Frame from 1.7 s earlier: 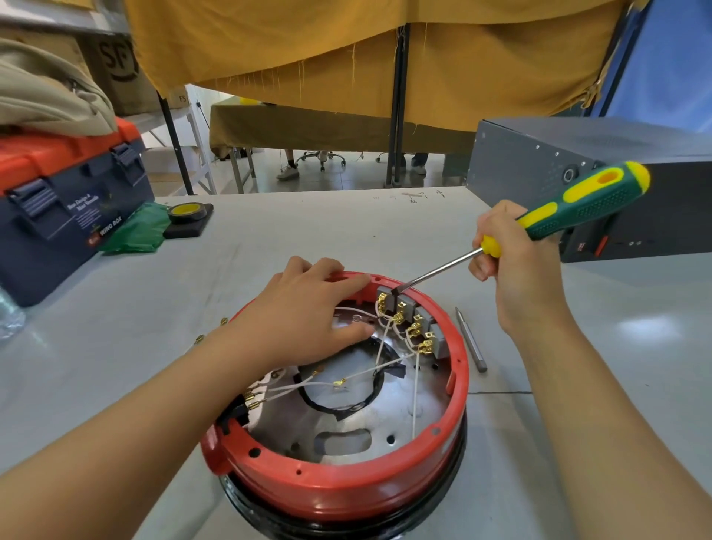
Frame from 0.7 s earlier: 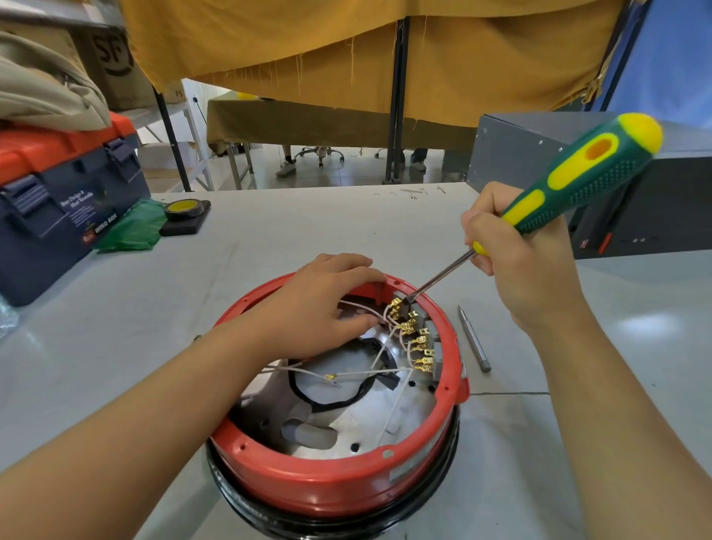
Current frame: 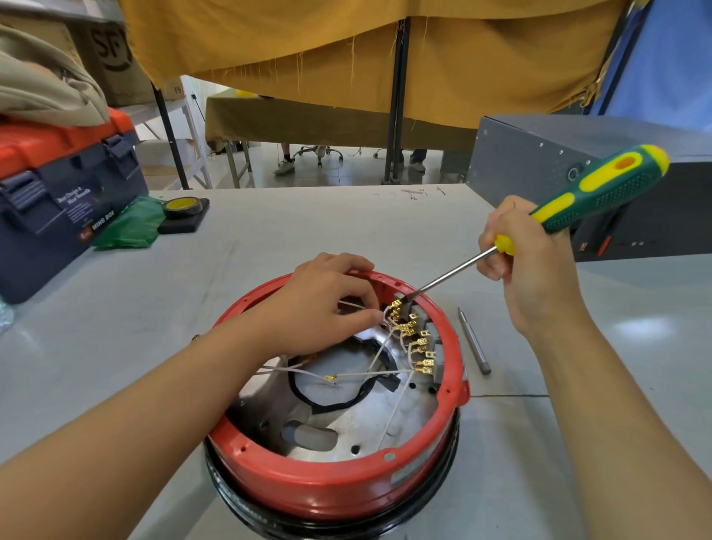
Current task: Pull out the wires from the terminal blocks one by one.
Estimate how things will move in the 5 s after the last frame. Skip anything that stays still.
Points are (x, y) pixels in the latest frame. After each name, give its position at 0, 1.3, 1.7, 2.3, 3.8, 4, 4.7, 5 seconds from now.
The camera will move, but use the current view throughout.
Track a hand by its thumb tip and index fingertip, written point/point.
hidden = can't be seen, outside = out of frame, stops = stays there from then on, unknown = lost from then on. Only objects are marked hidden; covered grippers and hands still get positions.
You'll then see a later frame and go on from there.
green and yellow screwdriver: (545, 217) (526, 236) (456, 261) (454, 263) (493, 247) (504, 240) (540, 221) (536, 221)
white wire with brass terminals: (384, 341) (374, 317) (329, 286) (171, 351) hidden hidden hidden hidden
left hand: (385, 310)/(382, 315) (381, 300)/(381, 317) (338, 251)/(342, 265) (176, 325)/(179, 330) (351, 294)/(365, 260) (351, 298)/(365, 261) (359, 309)/(359, 257) (361, 315)/(370, 258)
right hand: (488, 220)/(505, 240) (479, 208)/(474, 231) (406, 239)/(402, 246) (405, 243)/(399, 251) (442, 229)/(449, 238) (451, 219)/(462, 238) (476, 218)/(499, 241) (474, 223)/(491, 243)

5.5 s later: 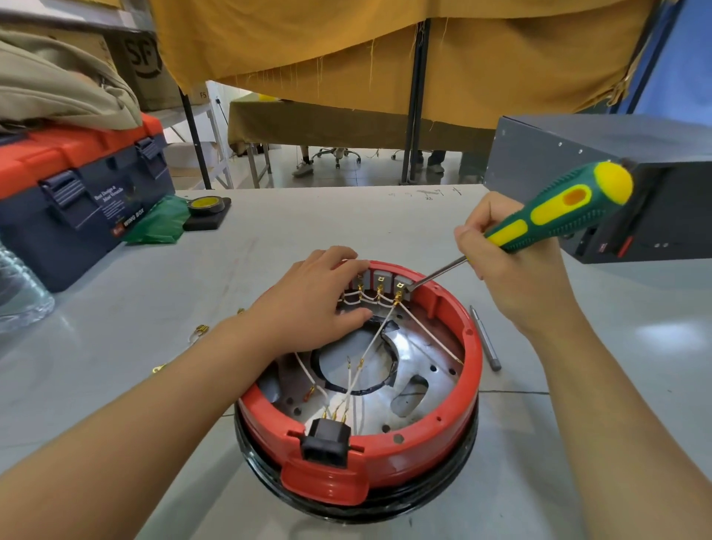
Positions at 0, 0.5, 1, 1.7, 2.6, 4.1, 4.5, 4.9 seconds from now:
green and yellow screwdriver: (512, 232) (524, 228) (524, 228) (522, 236) (507, 246) (520, 227) (513, 230) (514, 230)
left hand: (374, 306)/(375, 255) (375, 315)/(384, 261) (375, 316)/(384, 274) (377, 320)/(385, 275) (378, 320)/(388, 274) (385, 334)/(391, 259) (386, 316)/(396, 255) (391, 311)/(402, 260)
right hand: (455, 230)/(469, 247) (460, 229)/(478, 246) (464, 227)/(482, 247) (456, 234)/(475, 251) (456, 244)/(474, 263) (465, 223)/(479, 247) (456, 229)/(471, 250) (456, 232)/(472, 251)

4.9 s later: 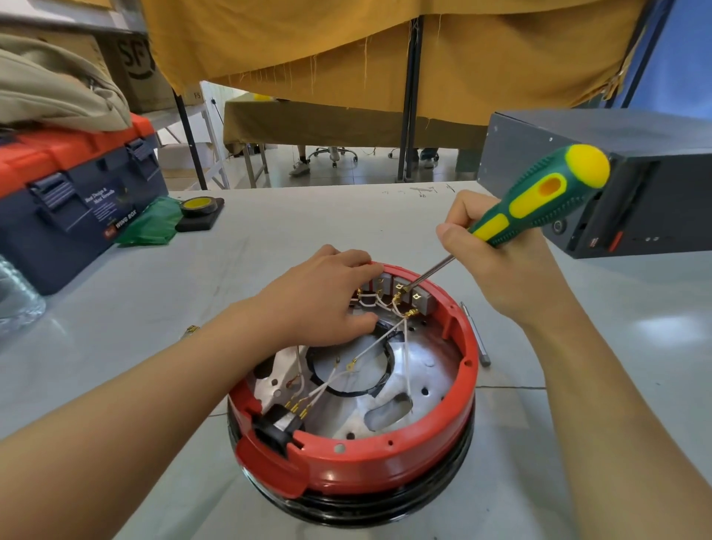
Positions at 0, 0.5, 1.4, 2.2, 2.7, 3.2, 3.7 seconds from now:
green and yellow screwdriver: (497, 225) (515, 216) (547, 214) (526, 216) (509, 222) (505, 221) (515, 218)
left hand: (379, 308)/(391, 257) (383, 303)/(393, 258) (376, 300)/(388, 256) (305, 274)/(354, 245) (326, 267)/(381, 247) (359, 272)/(382, 251) (364, 283)/(384, 254)
right hand: (440, 228)/(457, 247) (454, 221)/(476, 244) (487, 209)/(499, 228) (466, 217)/(483, 240) (452, 224)/(467, 247) (450, 224)/(470, 246) (457, 219)/(470, 246)

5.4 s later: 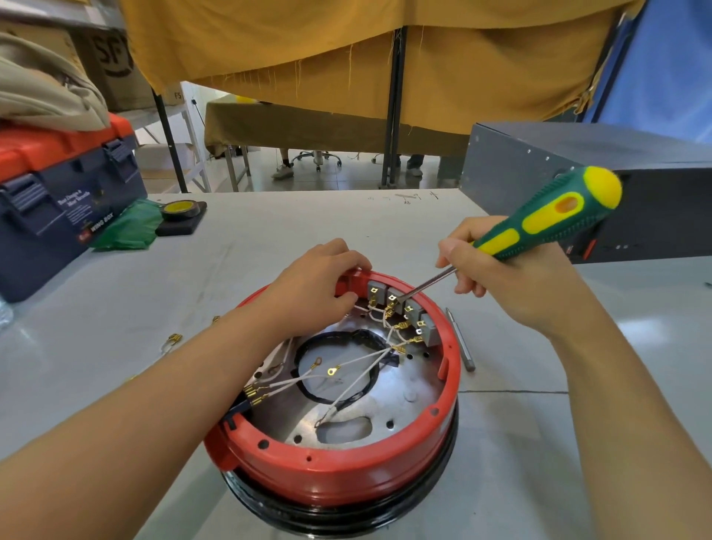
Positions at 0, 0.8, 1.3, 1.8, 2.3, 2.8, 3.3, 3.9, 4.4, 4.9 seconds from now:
green and yellow screwdriver: (504, 241) (511, 303) (526, 298) (525, 296) (512, 311) (521, 292) (516, 292) (508, 222) (507, 246) (541, 240)
right hand: (443, 239)/(440, 266) (444, 284)/(446, 308) (463, 276)/(455, 305) (466, 277)/(459, 308) (452, 282)/(454, 317) (463, 274)/(461, 310) (455, 275)/(462, 310) (450, 235)/(457, 267) (451, 250)/(454, 280) (477, 233)/(472, 267)

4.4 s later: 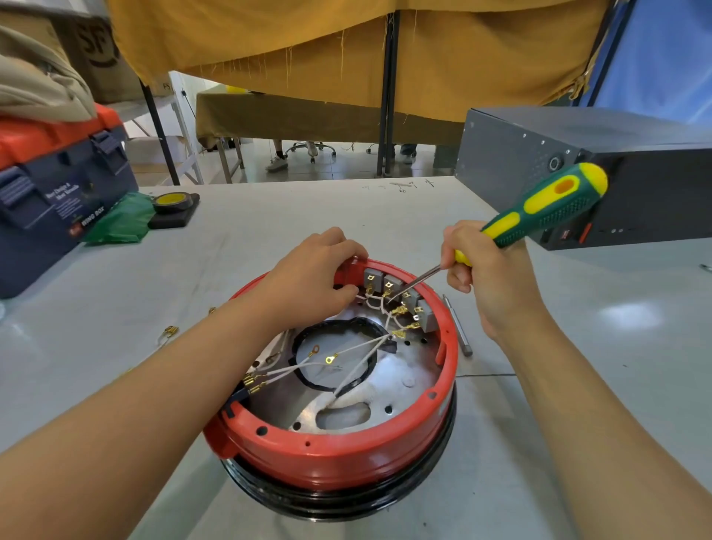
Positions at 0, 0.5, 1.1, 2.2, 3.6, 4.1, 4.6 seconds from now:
green and yellow screwdriver: (503, 228) (537, 221) (525, 227) (495, 247) (522, 234) (510, 237) (545, 234)
left hand: (358, 282)/(370, 252) (359, 281)/(371, 250) (352, 293)/(347, 252) (367, 288)/(377, 259) (386, 289)/(383, 295) (386, 289)/(379, 306) (384, 284)/(379, 305)
right hand: (447, 234)/(450, 264) (473, 216)/(468, 250) (464, 216)/(469, 239) (440, 237)/(458, 262) (463, 227)/(478, 254) (458, 236)/(477, 258) (491, 206)/(497, 241)

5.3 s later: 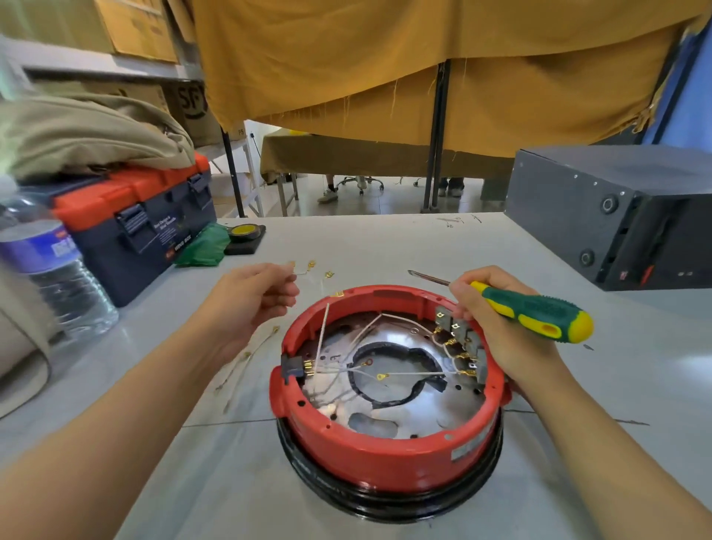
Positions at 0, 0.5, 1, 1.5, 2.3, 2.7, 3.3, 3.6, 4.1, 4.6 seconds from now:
green and yellow screwdriver: (501, 303) (498, 302) (501, 302) (510, 297) (571, 277) (555, 284) (526, 299) (528, 296) (543, 287) (548, 284)
white wire with brass terminals: (305, 274) (224, 334) (244, 344) stops
left hand: (293, 267)/(297, 279) (225, 324)/(229, 342) (263, 304)/(264, 309) (395, 341)/(395, 286) (374, 316)/(346, 282) (405, 335)/(405, 279) (403, 333)/(383, 284) (413, 343)/(404, 276) stops
right hand: (451, 280)/(455, 289) (454, 278)/(452, 289) (453, 277)/(451, 285) (461, 274)/(459, 286) (509, 265)/(527, 292) (500, 279)/(513, 300) (474, 289)/(487, 306) (475, 287)/(491, 307) (490, 278)/(502, 301) (495, 279)/(507, 301)

